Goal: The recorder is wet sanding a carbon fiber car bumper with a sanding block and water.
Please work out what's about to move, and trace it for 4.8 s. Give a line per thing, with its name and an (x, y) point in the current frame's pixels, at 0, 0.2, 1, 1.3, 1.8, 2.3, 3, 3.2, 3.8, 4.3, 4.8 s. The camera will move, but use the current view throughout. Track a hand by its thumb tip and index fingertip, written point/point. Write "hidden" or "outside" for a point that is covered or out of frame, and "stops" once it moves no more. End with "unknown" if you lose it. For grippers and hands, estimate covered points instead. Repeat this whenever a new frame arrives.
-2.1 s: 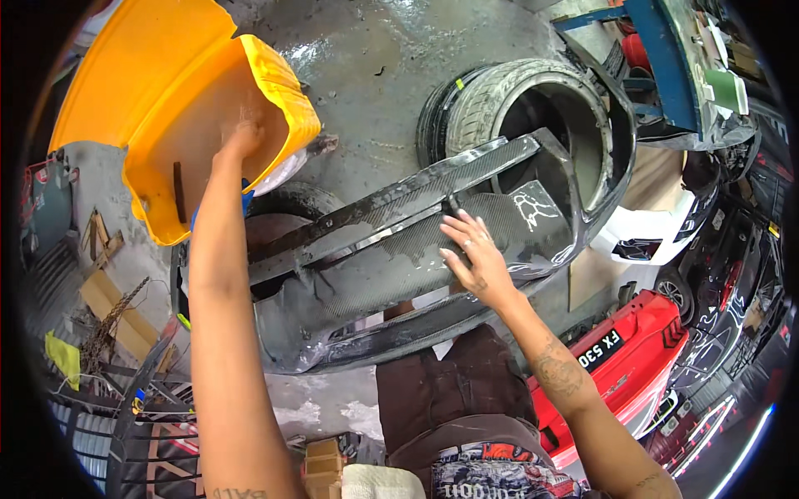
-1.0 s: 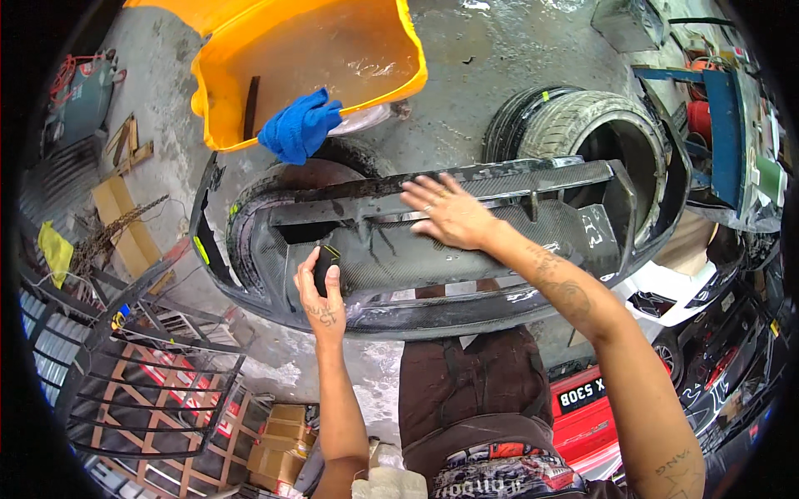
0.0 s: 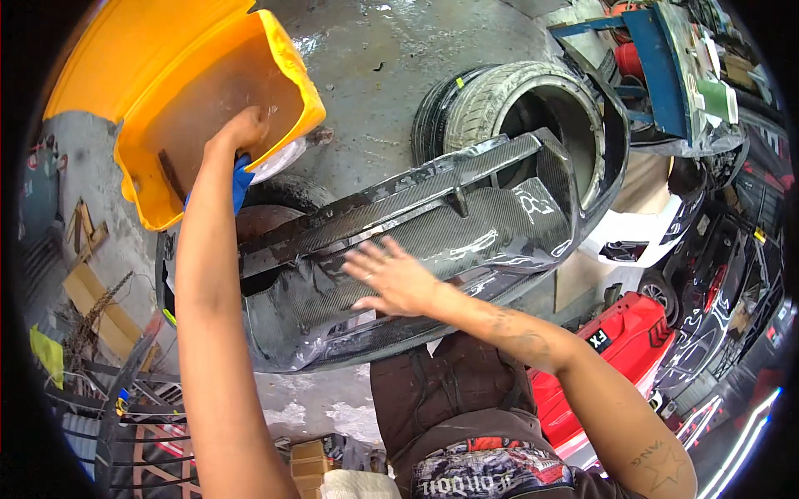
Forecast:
black sanding block: (225, 149) (242, 79) (475, 265) (513, 251) (496, 238) (484, 209) (523, 227) (524, 226) (527, 224) (505, 191) (487, 178)
left hand: (265, 112)/(260, 110) (249, 79)/(247, 62) (480, 268)/(480, 241) (517, 254)/(518, 231) (506, 236)/(499, 220) (496, 219)/(490, 205) (535, 230)/(530, 216) (522, 195)/(512, 185) (535, 219)/(528, 208) (518, 194)/(510, 183) (500, 180)/(492, 170)
right hand: (356, 301)/(349, 256) (413, 265)/(422, 220) (541, 236)/(549, 213) (542, 192)/(562, 167) (539, 191)/(558, 167) (532, 192)/(553, 167) (559, 187)/(559, 207) (553, 184)/(552, 203) (551, 188)/(552, 205) stops

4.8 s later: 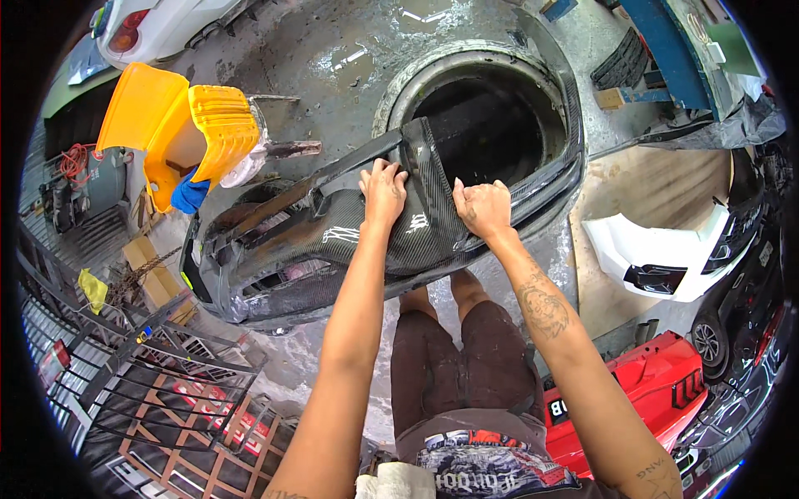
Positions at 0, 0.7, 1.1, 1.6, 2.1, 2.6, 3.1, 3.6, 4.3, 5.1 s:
black sanding block: (390, 173) (392, 188) (393, 201) (411, 223) (430, 247) (408, 210) (388, 176) (385, 174) (382, 172) (395, 177)
left hand: (404, 174)/(399, 165) (411, 191)/(403, 178) (412, 202)/(400, 188) (406, 199)/(396, 188) (440, 237)/(428, 222) (423, 206)/(420, 191) (403, 179)/(402, 168) (413, 193)/(413, 179) (398, 173)/(394, 163) (407, 183)/(408, 172)
right hand: (456, 180)/(469, 200) (456, 178)/(469, 199) (456, 177)/(469, 196) (454, 177)/(468, 196) (469, 172)/(480, 189) (462, 172)/(474, 188) (451, 176)/(464, 193) (459, 181)/(472, 201) (451, 182)/(465, 203) (424, 158)/(447, 179)

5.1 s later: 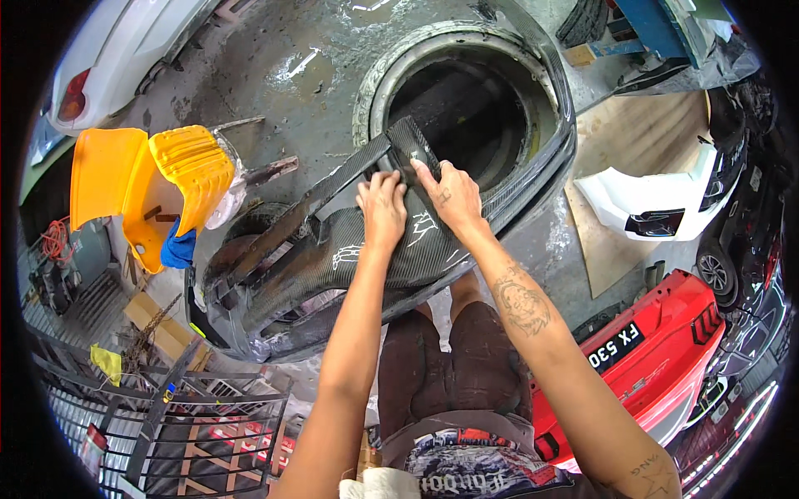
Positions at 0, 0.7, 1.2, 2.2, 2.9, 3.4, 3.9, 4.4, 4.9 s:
black sanding block: (388, 185) (385, 184) (401, 200) (384, 181) (373, 205) (391, 195) stops
left hand: (402, 189)/(401, 176) (400, 182)/(393, 171) (410, 194)/(408, 183) (397, 185)/(395, 175) (378, 202)/(368, 185) (393, 207)/(407, 178) (396, 195)/(378, 179) (403, 184)/(392, 178) (399, 182)/(388, 179)

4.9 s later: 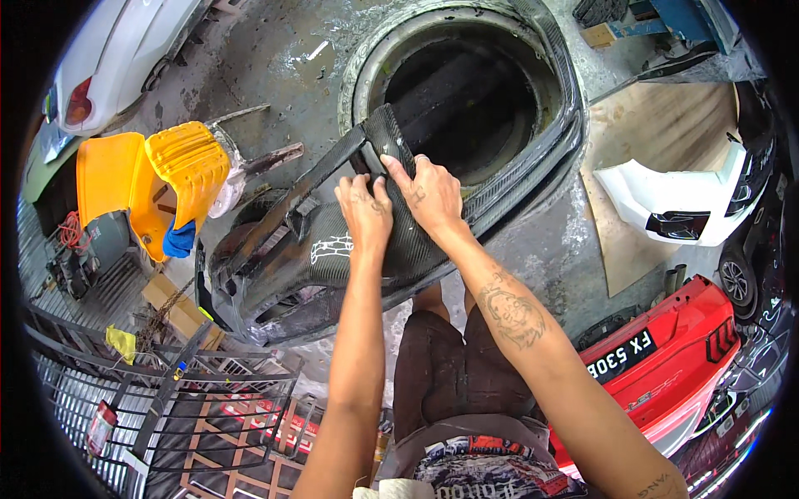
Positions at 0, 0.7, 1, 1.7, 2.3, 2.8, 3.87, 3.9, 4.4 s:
black sanding block: (368, 186) (366, 184) (365, 188) (365, 184) (396, 217) (347, 182) hidden hidden (352, 188)
left hand: (376, 174)/(365, 171) (371, 172)/(360, 172) (372, 175)/(361, 175) (378, 188)/(374, 173) (404, 210)/(397, 193) (368, 180)/(363, 171) (401, 200)/(394, 187) (385, 194)/(379, 183) (368, 185)/(364, 176)

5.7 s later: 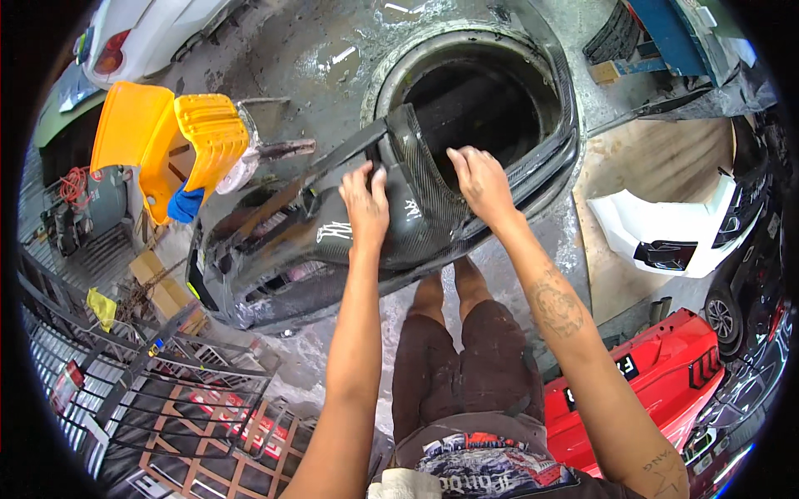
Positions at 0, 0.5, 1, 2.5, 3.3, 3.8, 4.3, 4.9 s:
left hand: (381, 169)/(371, 161) (414, 213)/(405, 195) (412, 199)/(402, 184) (405, 223)/(389, 216) (395, 194)/(380, 186) (396, 176)/(387, 178) (425, 204)/(410, 199) (376, 192)/(362, 188)
right hand: (446, 154)/(452, 159) (457, 176)/(474, 198) (428, 179)/(455, 176) (420, 186)/(444, 180) (416, 185)/(442, 185) (425, 175)/(445, 179) (431, 170)/(453, 174) (412, 185)/(439, 187)

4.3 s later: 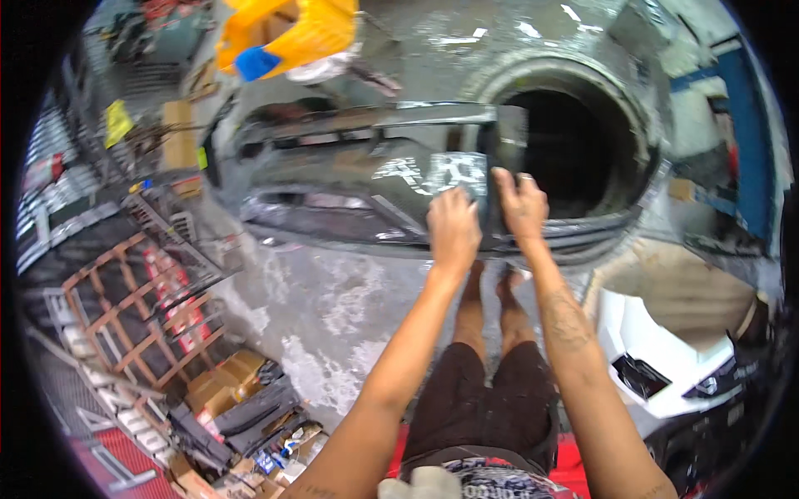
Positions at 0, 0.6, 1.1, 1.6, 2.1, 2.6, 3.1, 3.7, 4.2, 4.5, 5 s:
black sanding block: hidden hidden hidden (458, 224) hidden hidden hidden (370, 182) (377, 167) (380, 158) (401, 203)
left hand: (471, 197)/(459, 184) (434, 158)/(422, 148) (455, 183)/(442, 174) (467, 216)/(453, 200) (421, 173)/(403, 160) (406, 193)/(397, 179) (404, 205)/(393, 189) (387, 189)/(382, 177) (396, 199)/(389, 181) (396, 171)/(398, 156) (414, 205)/(422, 188)
right hand: (495, 168)/(509, 186) (472, 170)/(492, 189) (480, 169)/(498, 187) (485, 166)/(502, 184) (481, 163)/(501, 173) (487, 157)/(507, 172) (482, 162)/(504, 170) (480, 161)/(501, 170) (482, 171)/(501, 182) (473, 171)/(492, 190) (484, 177)/(504, 194)

